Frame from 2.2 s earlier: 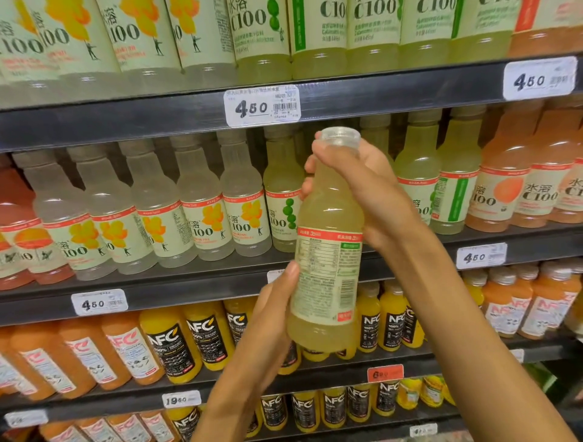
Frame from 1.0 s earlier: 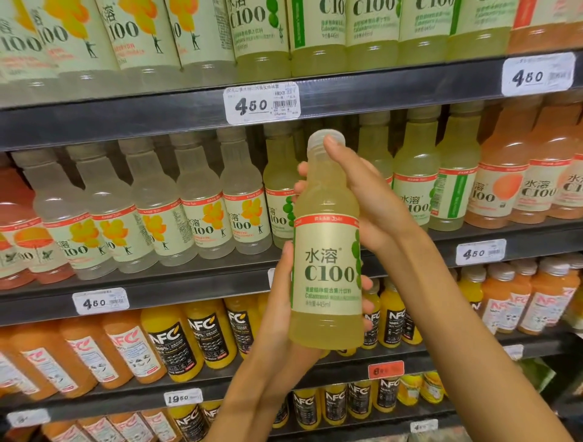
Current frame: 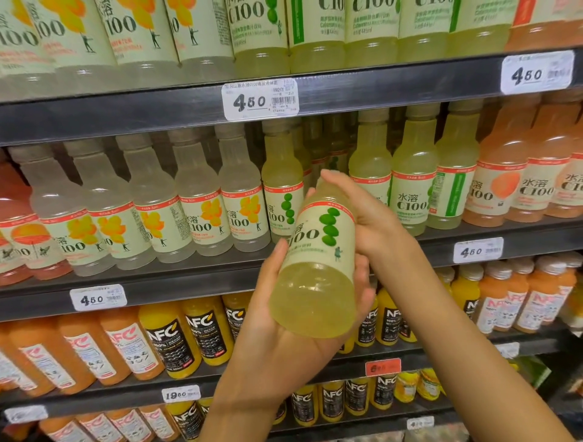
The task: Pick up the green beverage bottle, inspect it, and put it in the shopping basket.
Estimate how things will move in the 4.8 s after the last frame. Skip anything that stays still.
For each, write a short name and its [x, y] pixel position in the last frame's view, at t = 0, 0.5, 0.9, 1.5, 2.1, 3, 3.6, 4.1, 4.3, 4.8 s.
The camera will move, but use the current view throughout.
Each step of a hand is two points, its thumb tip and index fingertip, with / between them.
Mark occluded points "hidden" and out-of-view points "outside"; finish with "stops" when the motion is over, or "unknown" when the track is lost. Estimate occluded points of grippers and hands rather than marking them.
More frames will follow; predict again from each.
green C100 drink bottle: [319, 255] [327, 234] [335, 225] [327, 195] [325, 185] stops
green C100 drink bottle: [371, 167] [371, 167] [371, 167] [371, 167] [371, 167] [379, 176] [448, 229] [440, 240] [460, 245] [445, 257]
left hand: [311, 244]/[350, 254] [331, 271]/[347, 250] [352, 275]/[325, 224] [340, 236]/[308, 195] [339, 233]/[306, 199] [369, 227]/[342, 193] [467, 287]/[427, 250] [409, 242]/[430, 250] [407, 241]/[485, 272] [403, 251]/[479, 275]
right hand: [314, 172]/[318, 185] [326, 131]/[310, 130] [330, 144]/[329, 137] [312, 130]/[330, 146] [323, 144]/[342, 142] [363, 138]/[382, 147] [420, 138]/[389, 136] [415, 131]/[387, 142] [440, 123]/[391, 151] [428, 131]/[374, 158]

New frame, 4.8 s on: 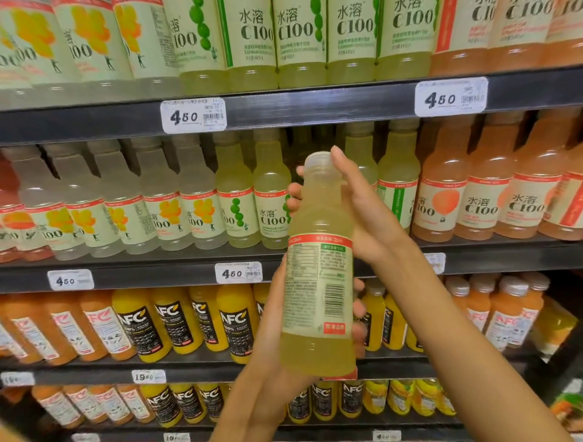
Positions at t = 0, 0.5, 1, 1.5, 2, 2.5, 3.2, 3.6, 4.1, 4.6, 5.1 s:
green C100 drink bottle: [320, 264] [315, 265] [320, 257] [323, 268] [332, 266] [327, 242] [326, 260] [338, 259] [349, 244] stops
left hand: [301, 257]/[367, 284] [287, 259]/[347, 278] [286, 259]/[345, 274] [292, 260]/[378, 288] [325, 276]/[381, 291] [348, 310]/[321, 252] [339, 315]/[315, 261] [363, 315]/[344, 275] [328, 273]/[358, 267] [327, 261]/[377, 274] [317, 255]/[353, 253]
right hand: [325, 150]/[288, 171] [309, 149]/[294, 159] [306, 147]/[308, 151] [310, 165]/[298, 181] [318, 163]/[308, 180] [311, 164]/[312, 138] [317, 240]/[306, 204] [328, 158]/[322, 171] [363, 134]/[328, 152] [363, 132]/[335, 142] [342, 133]/[335, 138]

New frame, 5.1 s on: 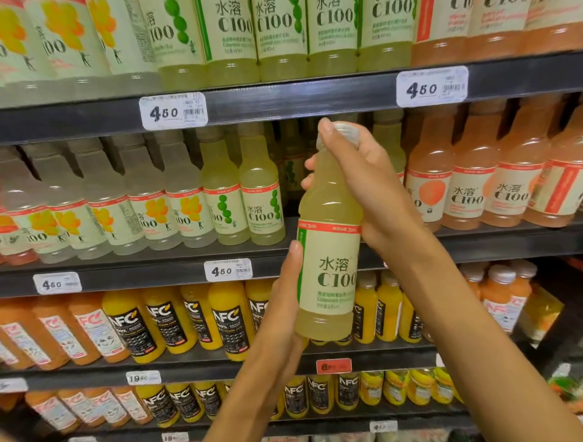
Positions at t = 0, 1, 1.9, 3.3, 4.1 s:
green C100 drink bottle: [329, 235] [325, 271] [330, 254] [335, 251] [324, 239]
left hand: [301, 249]/[339, 246] [298, 255]/[361, 265] [345, 317]/[346, 280] [344, 300]/[335, 263] [307, 256]/[360, 265]
right hand: [322, 125]/[316, 130] [305, 188]/[297, 210] [332, 139]/[309, 153] [339, 141]/[329, 154] [315, 142]/[294, 154]

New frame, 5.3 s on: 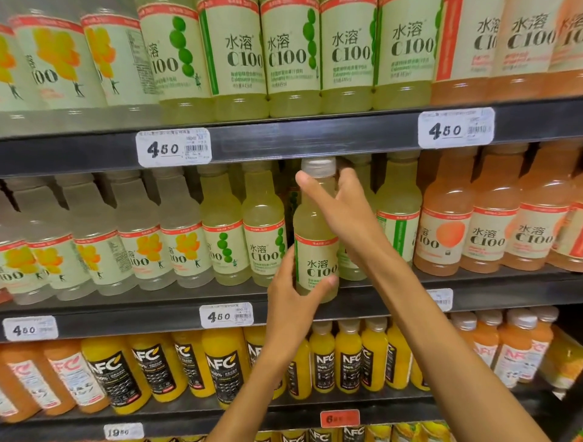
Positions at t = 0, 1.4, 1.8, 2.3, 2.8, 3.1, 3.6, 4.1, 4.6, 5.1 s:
green C100 drink bottle: [317, 233] [309, 221] stops
green C100 drink bottle: [358, 196] [357, 220] [374, 234] [406, 304] [381, 331] [391, 352] [371, 351] [361, 349] [378, 361] [386, 371]
left hand: [334, 276]/[302, 239] [343, 279]/[324, 235] [381, 293]/[329, 237] [399, 361]/[389, 314] [388, 381]/[371, 321] [382, 375]/[384, 334] [332, 309]/[404, 335] [313, 303]/[392, 334] [329, 316]/[384, 325] [339, 340]/[389, 331]
right hand: [300, 171]/[319, 173] [344, 184]/[359, 195] [371, 177]/[374, 171] [382, 184]/[352, 177] [352, 188]/[340, 188] [370, 198]/[348, 209] [382, 181]/[340, 195] [376, 176]/[343, 189] [351, 190]/[343, 198] unknown

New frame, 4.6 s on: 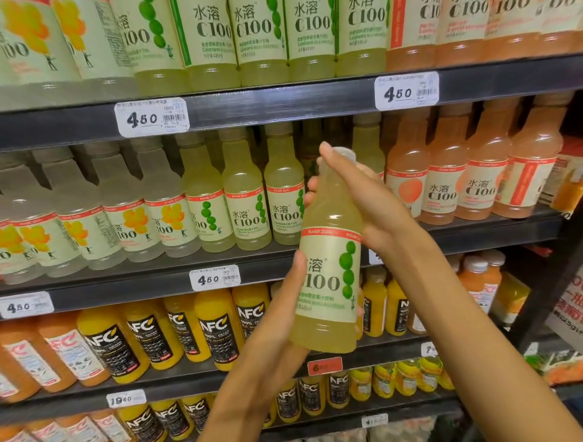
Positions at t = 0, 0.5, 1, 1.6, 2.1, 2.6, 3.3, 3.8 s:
green C100 drink bottle: [330, 253] [336, 260] [333, 255] [323, 252] [325, 250] [335, 241] [328, 260] [336, 263]
left hand: [303, 254]/[350, 262] [307, 260]/[355, 267] [314, 257]/[355, 260] [356, 316]/[333, 266] [350, 295]/[318, 233] [341, 291]/[334, 251] [327, 274]/[340, 261] [315, 264]/[356, 268]

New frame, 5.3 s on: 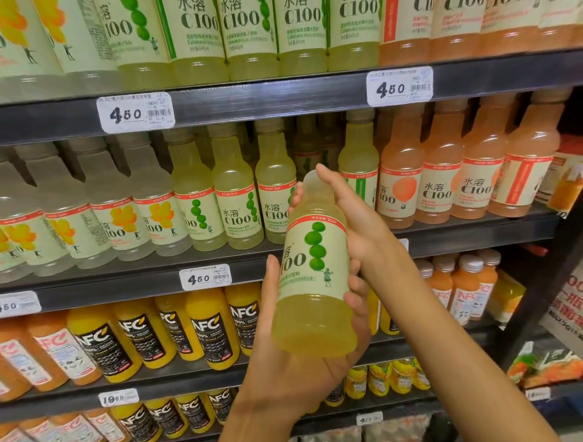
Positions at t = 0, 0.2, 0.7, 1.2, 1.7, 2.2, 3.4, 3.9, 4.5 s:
green C100 drink bottle: [314, 264] [323, 267] [327, 256] [338, 234] [336, 193] [322, 188] [318, 177] stops
green C100 drink bottle: [360, 164] [360, 164] [360, 164] [360, 164] [360, 164] [360, 164] [355, 176] [368, 199] [373, 257]
right hand: [309, 168]/[297, 191] [311, 181]/[305, 202] [342, 156]/[330, 168] [332, 146]/[330, 139] [333, 143]/[339, 121] [312, 141]/[321, 135] [353, 150]/[358, 157] [365, 149]/[380, 123] [386, 173]/[378, 182]

